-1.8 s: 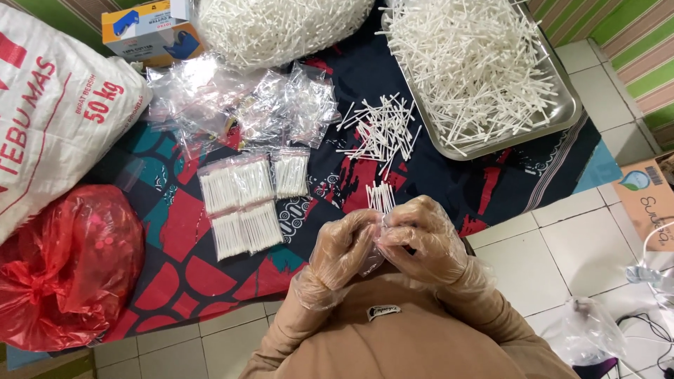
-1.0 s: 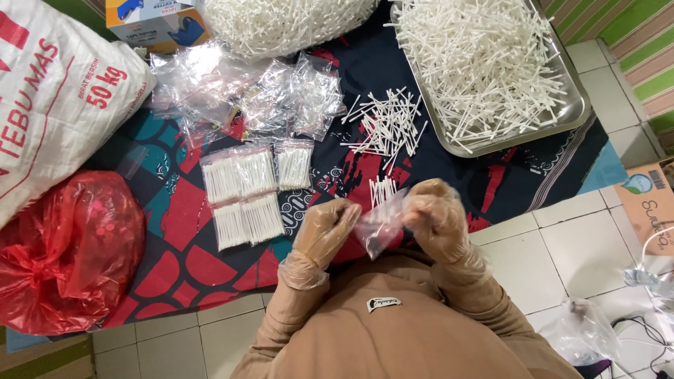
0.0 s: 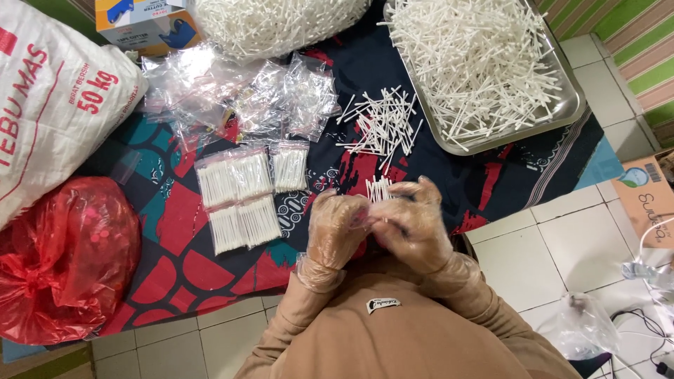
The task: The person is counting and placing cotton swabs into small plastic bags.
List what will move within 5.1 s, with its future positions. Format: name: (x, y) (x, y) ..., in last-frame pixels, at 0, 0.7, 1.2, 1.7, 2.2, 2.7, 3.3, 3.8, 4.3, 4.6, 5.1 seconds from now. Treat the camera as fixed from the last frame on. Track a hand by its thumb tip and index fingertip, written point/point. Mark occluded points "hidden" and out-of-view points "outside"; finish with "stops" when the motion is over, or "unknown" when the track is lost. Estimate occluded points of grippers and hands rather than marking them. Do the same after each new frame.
small clear zip bag: (363, 219) (351, 209) (354, 211) (361, 214) (349, 210) (353, 214) (357, 213) (351, 211) (354, 211) stops
white cotton swab: hidden (382, 199) (404, 176) (369, 211) hidden hidden hidden hidden hidden hidden hidden
white cotton swab: hidden hidden hidden hidden (382, 196) (404, 183) hidden hidden hidden hidden hidden
white cotton swab: hidden hidden hidden hidden hidden hidden hidden (379, 195) (400, 177) (405, 198) hidden
left hand: (381, 231)/(368, 205) (375, 210)/(356, 188) (380, 214)/(360, 189) (388, 224)/(372, 193) (373, 216)/(352, 189) (382, 222)/(361, 193) (386, 223)/(366, 192) (378, 220)/(356, 191) (382, 220)/(360, 191) stops
right hand: (370, 225)/(368, 217) (381, 191)/(388, 188) (402, 172)/(397, 164) (377, 207)/(374, 207) (383, 192)/(387, 189) (401, 179)/(401, 159) (390, 188)/(384, 186) (381, 192)/(382, 190) (397, 182)/(395, 169) (421, 183)/(427, 191) (391, 179)/(392, 177)

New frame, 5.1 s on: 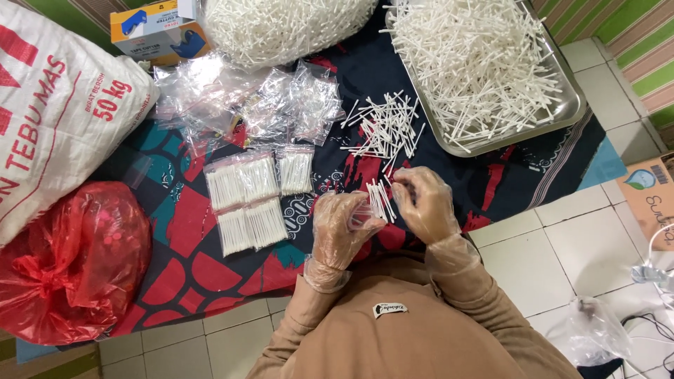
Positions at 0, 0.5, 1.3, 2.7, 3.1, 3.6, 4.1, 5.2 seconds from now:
white cotton swab: (391, 186) (392, 181) (380, 205) hidden hidden hidden hidden hidden
white cotton swab: hidden hidden hidden hidden (384, 197) (382, 192) (389, 212) hidden
left hand: (390, 224)/(369, 195) (388, 224)/(368, 195) (395, 229)/(373, 195) (390, 213)/(359, 184) (382, 224)/(356, 192) (367, 208)/(349, 184) (389, 227)/(366, 196) (380, 219)/(361, 193)
right hand: (395, 183)/(396, 181) (400, 190)/(400, 186) (391, 206)/(384, 201) (384, 215)/(387, 215) (392, 189)/(387, 191) (385, 196)/(389, 196) (403, 202)/(411, 201) (392, 195)/(390, 186)

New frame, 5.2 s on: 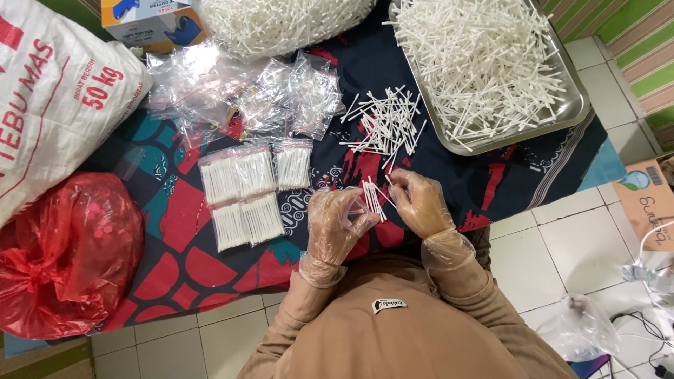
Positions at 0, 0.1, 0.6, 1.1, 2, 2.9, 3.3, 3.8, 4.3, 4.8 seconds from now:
small clear zip bag: (354, 212) (354, 211) (364, 218) (355, 213) (365, 220) (348, 214) (362, 216) (348, 215) stops
white cotton swab: (389, 181) (394, 179) (373, 215) hidden hidden hidden hidden hidden hidden hidden
white cotton swab: (384, 196) (384, 196) (384, 196) (379, 191) (371, 215) hidden hidden hidden hidden hidden
white cotton swab: hidden hidden hidden hidden hidden (382, 181) (384, 212) hidden hidden hidden
right hand: (393, 191)/(391, 182) (396, 185)/(392, 174) (379, 208)/(382, 213) (378, 195)/(383, 189) (370, 214)/(372, 209) (382, 187)/(383, 183) (392, 207)/(411, 207) (376, 191)/(378, 186) (375, 193)/(377, 190) (381, 193)/(379, 184)

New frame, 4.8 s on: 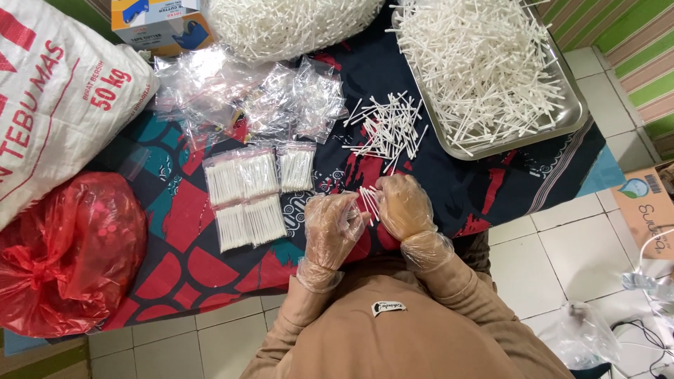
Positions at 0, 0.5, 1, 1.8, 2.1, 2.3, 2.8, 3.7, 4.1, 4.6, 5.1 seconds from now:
white cotton swab: (374, 192) (397, 176) (362, 215) hidden hidden hidden hidden hidden hidden hidden hidden
white cotton swab: hidden (382, 205) (381, 198) (379, 191) (385, 205) (366, 215) hidden hidden hidden hidden hidden
white cotton swab: hidden hidden hidden (377, 200) (377, 200) (376, 199) (375, 198) (364, 218) hidden hidden hidden
white cotton swab: hidden hidden hidden hidden hidden hidden hidden hidden (366, 194) (387, 185) (369, 215)
left hand: (372, 213)/(359, 196) (375, 215)/(363, 196) (376, 200)/(361, 182) (368, 208)/(354, 192) (378, 212)/(365, 191) (376, 217)/(368, 196) (369, 210)/(355, 192) (380, 212)/(367, 195) (367, 209)/(349, 194) (369, 210)/(356, 193) (377, 214)/(367, 196)
right hand: (381, 195)/(378, 187) (392, 178)/(391, 162) (362, 211)/(367, 209) (387, 197)/(385, 192) (396, 190)/(400, 185) (367, 210)/(367, 211) (372, 204)/(380, 195) (360, 213)/(364, 211) (367, 200)/(373, 189) (385, 193)/(382, 172) (366, 214)/(375, 216)

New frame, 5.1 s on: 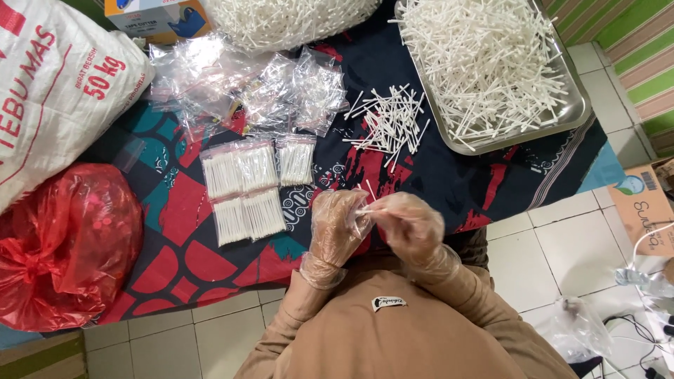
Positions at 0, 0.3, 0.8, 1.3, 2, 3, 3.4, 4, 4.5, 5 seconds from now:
small clear zip bag: (358, 218) (355, 221) (340, 215) (351, 218) (357, 224) (346, 215) (361, 223) (359, 218) stops
white cotton swab: (371, 191) (371, 191) (371, 190) (389, 185) (361, 217) hidden hidden hidden hidden hidden
white cotton swab: (360, 187) (360, 187) (360, 187) (360, 187) (360, 187) (382, 186) (367, 214) hidden hidden hidden
small bunch of white cotton swabs: hidden hidden hidden hidden hidden hidden hidden (387, 140) (378, 144) (371, 143)
left hand: (378, 210)/(368, 193) (380, 218)/(364, 193) (368, 207)/(343, 195) (385, 224)/(360, 196) (375, 221)/(359, 205) (363, 209)/(347, 177) (394, 212)/(369, 188) (380, 220)/(368, 199) (389, 206)/(366, 189) (385, 212)/(367, 190)
right hand: (368, 210)/(377, 212) (357, 212)/(351, 209) (367, 196)/(373, 188) (391, 179)/(398, 159) (363, 209)/(356, 201) (375, 182)/(373, 166) (363, 213)/(365, 209) (368, 201)/(366, 196) (373, 168)/(362, 158) (366, 180)/(362, 186)

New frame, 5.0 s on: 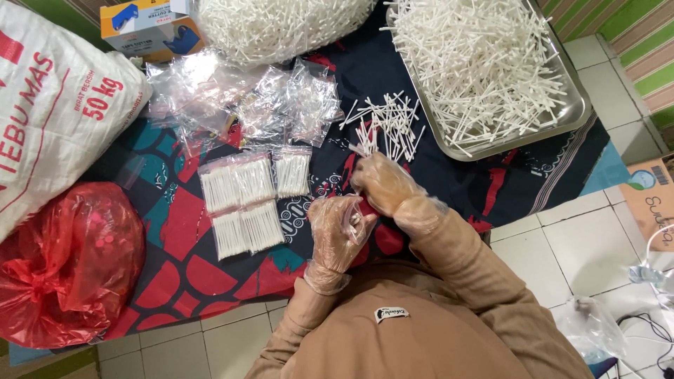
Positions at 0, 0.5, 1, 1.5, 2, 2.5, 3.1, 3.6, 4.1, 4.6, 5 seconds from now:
small clear zip bag: (354, 221) (354, 221) (358, 219) (354, 218) (362, 221) (334, 219) (339, 219) (352, 226) (350, 224) (351, 224) (362, 226)
small bunch of white cotton swabs: (366, 147) (387, 179) stops
white cotton swab: hidden (396, 205) (396, 205) (398, 202) (378, 216) hidden hidden hidden hidden hidden hidden
white cotton swab: hidden hidden hidden (374, 183) (374, 183) (366, 185) (372, 184) (355, 225) hidden hidden hidden
white cotton swab: hidden hidden hidden hidden hidden hidden hidden (380, 180) (375, 186) (377, 176) (387, 223)
left hand: (381, 217)/(362, 196) (378, 212)/(359, 193) (385, 213)/(366, 189) (378, 213)/(363, 198) (383, 220)/(369, 201) (360, 211)/(341, 197) (366, 211)/(345, 196) (374, 220)/(361, 206) (371, 218)/(355, 202) (374, 219)/(357, 201) (385, 213)/(359, 190)
right hand: (364, 183)/(360, 190) (424, 196)/(407, 197) (396, 200)/(401, 195) (410, 183)/(411, 182) (377, 212)/(385, 211) (381, 191)/(370, 180) (371, 177)/(367, 175) (355, 211)/(356, 208) (376, 187)/(371, 184) (380, 178)/(370, 174) (404, 208)/(405, 206)

